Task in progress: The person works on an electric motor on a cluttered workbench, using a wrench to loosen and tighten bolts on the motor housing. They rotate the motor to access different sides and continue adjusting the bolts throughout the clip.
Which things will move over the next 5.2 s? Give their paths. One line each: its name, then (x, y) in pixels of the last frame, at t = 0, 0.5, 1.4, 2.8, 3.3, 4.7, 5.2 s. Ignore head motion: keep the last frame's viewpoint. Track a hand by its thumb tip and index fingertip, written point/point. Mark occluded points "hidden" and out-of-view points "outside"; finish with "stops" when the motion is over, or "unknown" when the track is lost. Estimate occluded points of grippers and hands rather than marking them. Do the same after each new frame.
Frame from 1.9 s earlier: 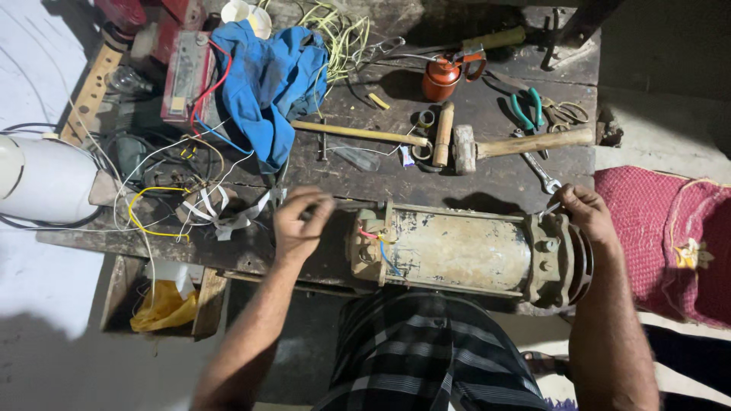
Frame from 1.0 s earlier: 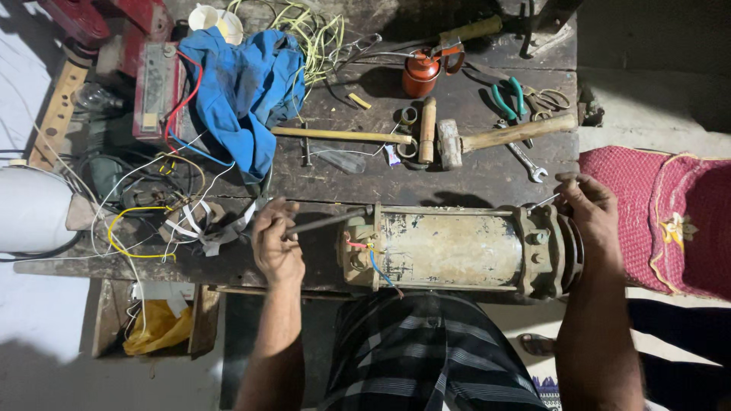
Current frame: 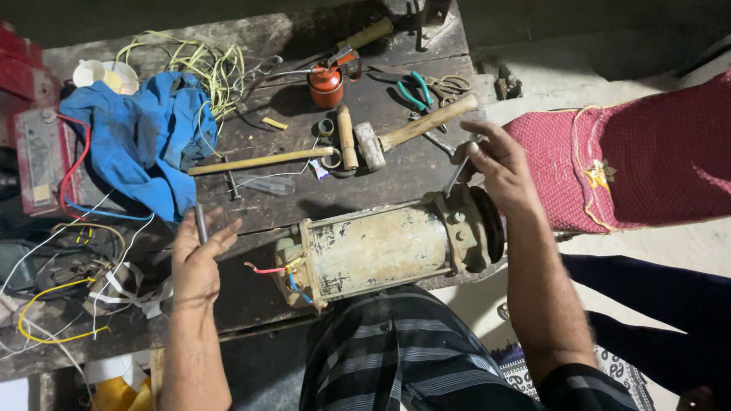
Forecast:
T-handle socket wrench: (223, 232) (219, 243) (216, 269) (238, 245) (240, 247) (241, 254) (237, 249)
steel spanner: (458, 174) (454, 174) (458, 170) (474, 190) (454, 176) (466, 166) (462, 171)
left hand: (219, 238)/(202, 206) (228, 222)/(184, 207) (204, 258)/(229, 254) (232, 249)/(223, 247) (235, 247)/(222, 246) (237, 248)/(223, 249) (226, 243)/(221, 246)
right hand: (469, 147)/(463, 126) (459, 148)/(451, 119) (464, 143)/(462, 115) (475, 177)/(475, 165) (453, 142)/(442, 140) (471, 134)/(461, 135) (471, 135)/(466, 131)

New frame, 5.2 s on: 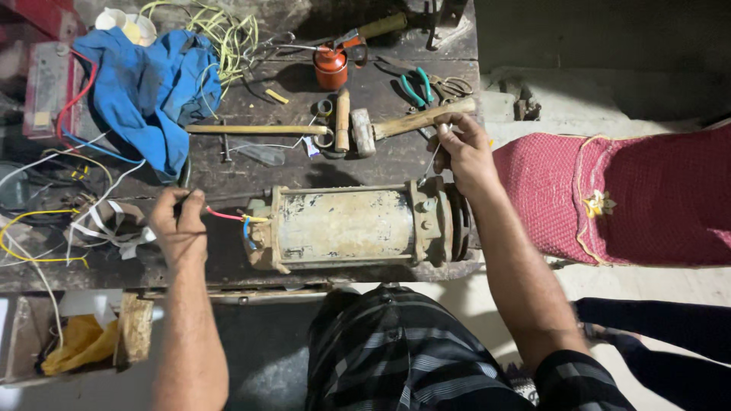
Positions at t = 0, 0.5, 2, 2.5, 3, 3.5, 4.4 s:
T-handle socket wrench: (208, 201) (211, 204) (169, 176) (177, 212) (213, 197) (227, 190) (258, 187)
steel spanner: (432, 162) (429, 161) (415, 159) (413, 155) (412, 159) (418, 160) (410, 175)
left hand: (197, 193)/(193, 196) (188, 196)/(167, 174) (116, 194)/(137, 149) (201, 205)/(211, 193) (232, 185)/(221, 184) (238, 174)/(240, 180) (324, 191)/(329, 189)
right hand: (444, 127)/(440, 123) (429, 129)/(424, 110) (413, 129)/(408, 117) (418, 117)/(409, 107) (404, 133)/(395, 139) (414, 135)/(406, 138) (411, 176)/(405, 165)

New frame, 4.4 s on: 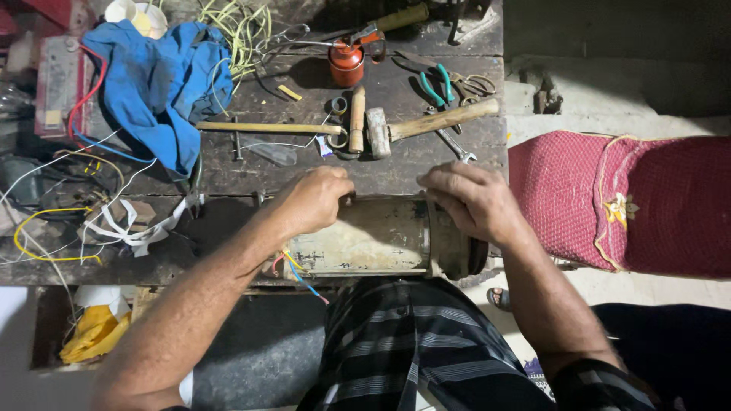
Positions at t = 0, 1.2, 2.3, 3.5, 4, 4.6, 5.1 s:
steel spanner: (432, 194) (425, 174) (434, 173) (454, 179) (445, 201) (434, 171) (438, 174)
left hand: (337, 199)/(343, 197) (356, 199)/(351, 195) (367, 205)/(359, 198) (374, 204)/(369, 201) (356, 201)/(365, 196) (373, 201)/(365, 196) (374, 201)/(368, 199)
right hand: (433, 194)/(427, 183) (416, 144)/(411, 149) (435, 141)/(433, 141) (456, 144)/(457, 142) (435, 195)/(447, 187) (436, 144)/(433, 141) (452, 152)/(445, 145)

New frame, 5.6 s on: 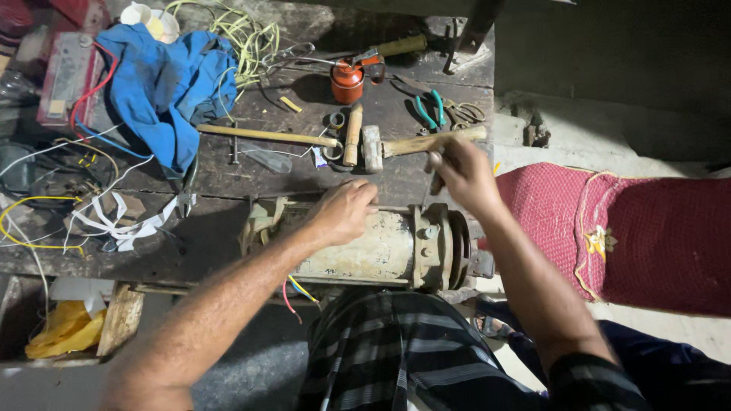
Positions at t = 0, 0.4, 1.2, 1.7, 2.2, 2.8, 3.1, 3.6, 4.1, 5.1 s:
steel spanner: (432, 188) (427, 189) (423, 192) (430, 206) (420, 186) (446, 211) (436, 198) (435, 172) (442, 172) (494, 226)
left hand: (371, 211)/(365, 205) (377, 213)/(374, 204) (381, 217)/(375, 214) (365, 216)/(384, 199) (384, 213)/(374, 207) (359, 212)/(372, 202) (370, 212)/(379, 191) (384, 207)/(374, 202) (221, 138)/(223, 137) (249, 160)/(233, 151)
right hand: (431, 160)/(429, 160) (433, 157)/(428, 157) (422, 169)/(419, 170) (430, 201)/(426, 199) (419, 165)/(416, 163) (445, 201)/(450, 199) (441, 185)/(441, 181) (436, 146)/(435, 150) (449, 143)/(448, 146) (534, 222)/(520, 228)

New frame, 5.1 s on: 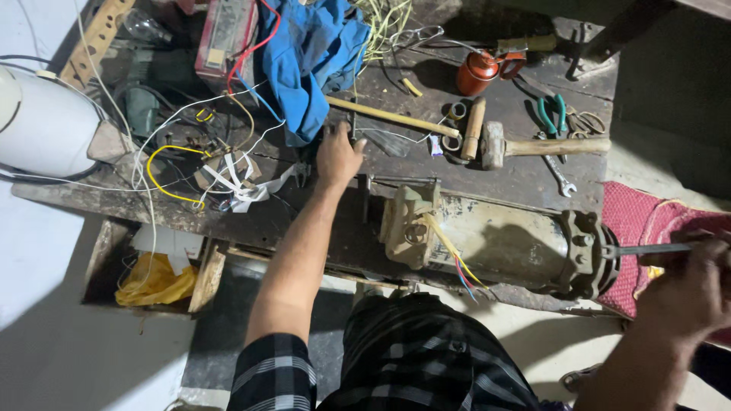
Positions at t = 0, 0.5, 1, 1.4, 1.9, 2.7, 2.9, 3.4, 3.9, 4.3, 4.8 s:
T-handle socket wrench: (371, 185) (371, 185) (365, 181) (369, 187) (318, 271) hidden hidden hidden hidden hidden hidden
steel spanner: (653, 249) (666, 263) (638, 314) (558, 348) (506, 348) (525, 348) (545, 357) (532, 315) (527, 317) (525, 332) (506, 360)
wooden-handled sledge hammer: (530, 147) (530, 147) (530, 147) (530, 147) (530, 147) (530, 147) (530, 147) (530, 147) (530, 147) (552, 152) (527, 169)
left hand: (363, 143)/(347, 131) (346, 150)/(334, 139) (373, 193)/(365, 172) (362, 199)/(357, 186) (324, 252)/(323, 253) (381, 156)/(377, 136) (397, 148)/(393, 130) (429, 148)/(426, 132) (484, 159)/(494, 130) (505, 177)/(523, 150) (539, 131)/(546, 127)
right hand: (710, 252)/(689, 255) (730, 267)/(720, 256) (686, 322)/(680, 316) (600, 362)/(591, 358) (540, 338)/(534, 332) (512, 341)/(513, 332) (535, 345)/(535, 336) (519, 310)/(520, 307) (514, 309)/(513, 306) (514, 323)/(515, 322) (500, 349)/(499, 349)

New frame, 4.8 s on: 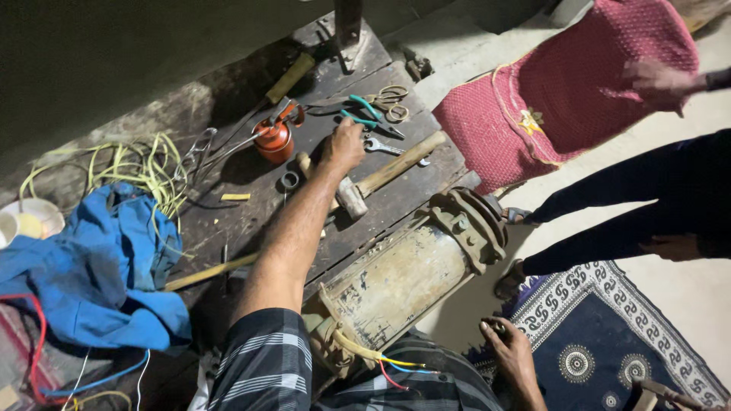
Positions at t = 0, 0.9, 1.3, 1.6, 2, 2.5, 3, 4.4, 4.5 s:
steel spanner: (495, 328) (487, 340) (488, 342) (482, 327) (452, 312) (448, 338) (442, 341) (445, 317) (447, 316)
wooden-handled sledge hammer: (379, 177) (379, 177) (379, 177) (379, 177) (379, 177) (354, 166) (321, 176) stops
long bamboo stick: (215, 271) (215, 271) (215, 271) (215, 271) (215, 271) (215, 271) (215, 271) (229, 244) (225, 247)
short wooden handle: (306, 167) (306, 167) (306, 167) (306, 167) (306, 167) (306, 167) (290, 176) (288, 169) (288, 169)
left hand: (359, 139)/(361, 131) (369, 136)/(370, 139) (369, 144)/(367, 141) (305, 195)/(307, 192) (349, 232)/(345, 205) (343, 209)/(346, 178) (329, 213)/(316, 199) (259, 235)/(232, 213) (244, 239)/(216, 221)
right hand: (484, 325)/(484, 320) (476, 339)/(481, 337) (478, 340)/(480, 335) (469, 328)/(468, 318) (438, 319)/(438, 305) (435, 338)/(436, 329) (431, 343)/(431, 332) (437, 324)/(437, 311) (438, 321)/(438, 309)

